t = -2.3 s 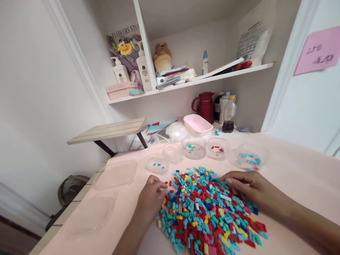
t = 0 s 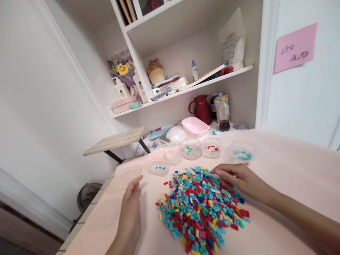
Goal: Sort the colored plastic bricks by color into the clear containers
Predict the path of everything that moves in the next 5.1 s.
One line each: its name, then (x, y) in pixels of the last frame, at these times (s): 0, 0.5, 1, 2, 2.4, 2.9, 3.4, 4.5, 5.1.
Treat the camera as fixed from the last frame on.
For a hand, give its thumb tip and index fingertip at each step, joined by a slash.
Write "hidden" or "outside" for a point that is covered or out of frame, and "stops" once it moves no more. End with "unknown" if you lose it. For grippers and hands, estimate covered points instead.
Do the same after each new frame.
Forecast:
left hand: (140, 188)/(143, 178) (168, 187)/(167, 182) (165, 174)/(169, 173) (174, 189)/(183, 188) (171, 189)/(180, 188) (172, 187)/(179, 184) (176, 188)/(182, 181) (176, 191)/(186, 190) (176, 191)/(186, 188)
right hand: (216, 173)/(213, 179) (217, 169)/(213, 179) (217, 168)/(211, 171) (213, 198)/(200, 183) outside (209, 192)/(198, 185) (211, 174)/(204, 168) (211, 179)/(203, 174) (211, 178)/(204, 176)

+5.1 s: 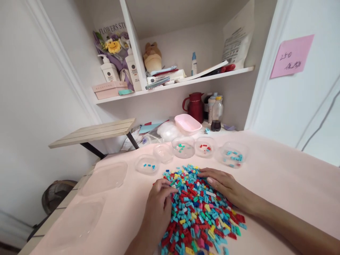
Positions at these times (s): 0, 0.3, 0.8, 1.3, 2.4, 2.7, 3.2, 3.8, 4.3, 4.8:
small blue brick: hidden hidden hidden hidden hidden hidden hidden (171, 195) (153, 177) hidden
left hand: (168, 195)/(179, 191) (159, 192)/(169, 189) (164, 195)/(176, 195) (169, 205)/(179, 201) (170, 206)/(179, 203) (172, 203)/(178, 201) (170, 207)/(176, 203) (167, 196)/(171, 197) (150, 178)/(151, 180) (139, 160)/(141, 162)

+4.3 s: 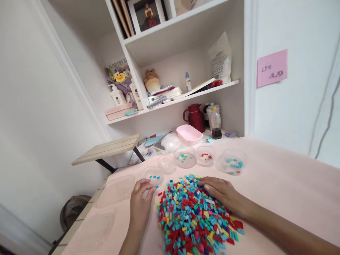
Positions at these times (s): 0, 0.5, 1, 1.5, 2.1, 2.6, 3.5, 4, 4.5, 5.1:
light blue brick: hidden hidden hidden hidden hidden (215, 189) (236, 156) hidden hidden hidden
left hand: (154, 187)/(155, 190) (145, 172)/(147, 173) (154, 182)/(158, 181) (166, 197)/(170, 194) stops
right hand: (205, 186)/(198, 185) (206, 185)/(198, 185) (209, 186)/(202, 186) (217, 172)/(211, 176) (224, 188)/(211, 184) (219, 190)/(215, 191) (237, 154)/(232, 153) (224, 186)/(212, 184) (227, 189)/(215, 182) (229, 189)/(222, 189)

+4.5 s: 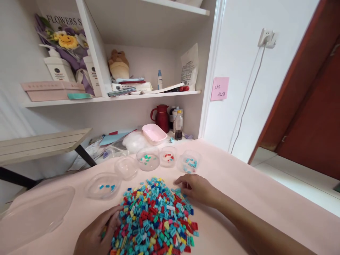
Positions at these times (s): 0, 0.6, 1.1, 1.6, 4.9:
light blue brick: hidden (179, 189) (180, 185) (196, 157) hidden
right hand: (186, 191)/(176, 185) (187, 191)/(181, 192) (186, 184)/(183, 184) (198, 157)/(193, 157) (195, 199)/(188, 197)

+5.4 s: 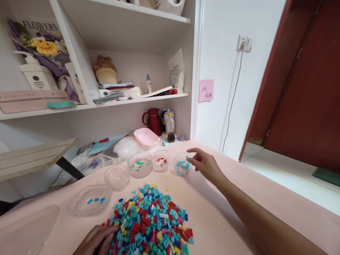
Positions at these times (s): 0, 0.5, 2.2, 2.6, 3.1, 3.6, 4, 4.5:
light blue stacked brick piece: hidden hidden hidden hidden (171, 208) (154, 236) outside outside
right hand: (188, 160)/(188, 155) (190, 207)/(187, 203) (174, 196)/(175, 191) (176, 202)/(173, 197) (176, 212)/(174, 208) (158, 238)/(158, 238) outside outside

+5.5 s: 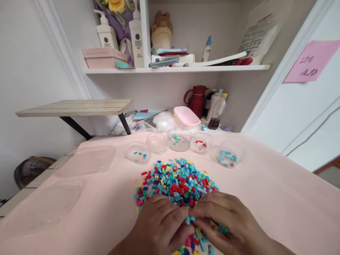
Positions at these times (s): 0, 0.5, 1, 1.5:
light blue stacked brick piece: (190, 220) (221, 163) (231, 154) hidden
left hand: (191, 228)/(193, 215) (177, 205)/(180, 195) (173, 200)/(174, 191) (190, 227)/(184, 206)
right hand: (199, 218)/(193, 221) (226, 169)/(222, 166) (235, 158)/(226, 151) (200, 217)/(184, 203)

